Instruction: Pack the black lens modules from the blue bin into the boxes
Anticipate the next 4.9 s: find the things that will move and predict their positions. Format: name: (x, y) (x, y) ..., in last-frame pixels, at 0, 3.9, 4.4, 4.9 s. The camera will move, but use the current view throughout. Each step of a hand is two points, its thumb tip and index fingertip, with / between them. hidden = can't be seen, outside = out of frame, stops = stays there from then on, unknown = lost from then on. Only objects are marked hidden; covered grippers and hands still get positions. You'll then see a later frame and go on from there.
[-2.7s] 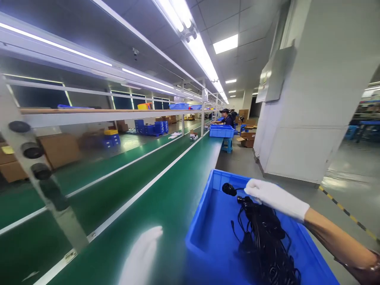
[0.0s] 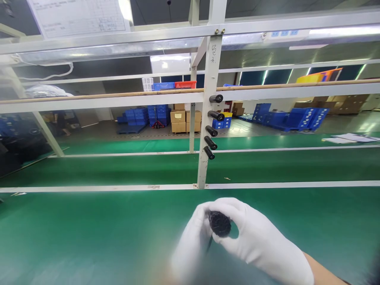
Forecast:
right hand: (218, 226)/(206, 216) outside outside unknown

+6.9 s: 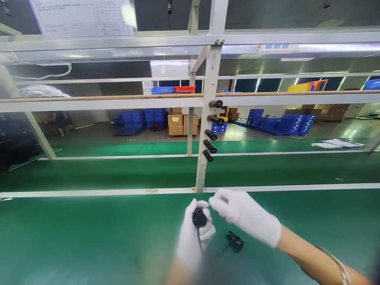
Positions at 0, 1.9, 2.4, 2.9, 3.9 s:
black lens module with cable: (199, 218) (249, 262) stops
black lens module with cable: hidden hidden outside outside (188, 218)
right hand: (209, 200)/(220, 208) (262, 253)/(261, 247) unknown

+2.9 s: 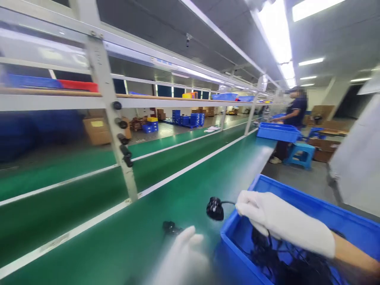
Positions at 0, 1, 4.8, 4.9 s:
black lens module with cable: (215, 209) (103, 247) (159, 244) (159, 244)
right hand: (237, 209)/(248, 223) (127, 179)/(128, 174) (134, 169)/(139, 166) (129, 166)/(135, 160)

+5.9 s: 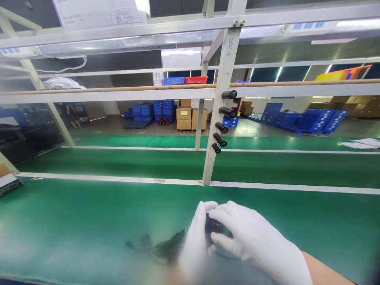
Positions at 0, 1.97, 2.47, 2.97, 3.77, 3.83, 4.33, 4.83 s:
black lens module with cable: (213, 226) hidden hidden hidden (219, 234) (219, 234) hidden hidden
black lens module with cable: hidden outside outside (364, 277) (192, 220) (193, 217) (206, 228) (213, 223)
right hand: (215, 234)/(214, 230) outside unknown

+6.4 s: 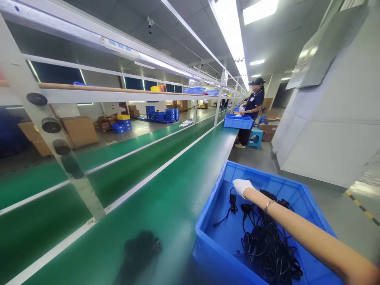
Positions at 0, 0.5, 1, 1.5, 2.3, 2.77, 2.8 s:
black lens module with cable: (233, 196) (244, 174) (189, 225) outside outside outside outside
right hand: (233, 192)/(235, 189) (250, 174)/(248, 178) unknown

